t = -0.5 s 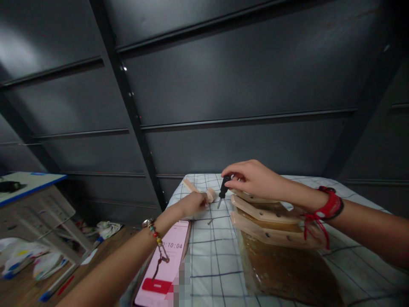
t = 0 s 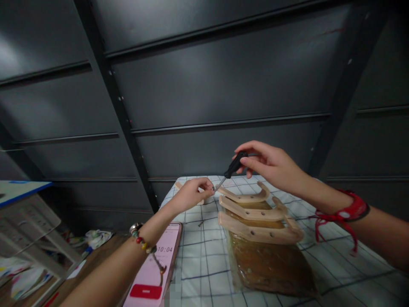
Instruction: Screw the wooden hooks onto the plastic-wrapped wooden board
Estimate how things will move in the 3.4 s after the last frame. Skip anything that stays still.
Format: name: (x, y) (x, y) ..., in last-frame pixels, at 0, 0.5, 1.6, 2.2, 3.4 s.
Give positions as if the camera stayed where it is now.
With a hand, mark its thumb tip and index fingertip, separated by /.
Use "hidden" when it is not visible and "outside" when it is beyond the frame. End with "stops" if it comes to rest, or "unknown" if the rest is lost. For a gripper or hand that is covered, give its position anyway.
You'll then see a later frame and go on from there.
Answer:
black-handled screwdriver: (232, 169) (259, 163) (275, 178) (284, 196) (284, 194)
small metal screw: (213, 189) (232, 189) hidden hidden hidden
left hand: (215, 193)/(213, 194) (233, 193)/(232, 197) (256, 207)/(260, 212) (272, 226)/(279, 234) (267, 227)/(275, 236)
right hand: (238, 160)/(234, 155) (271, 151)/(264, 144) (280, 167)/(267, 159) (284, 184)/(269, 177) (282, 187)/(268, 184)

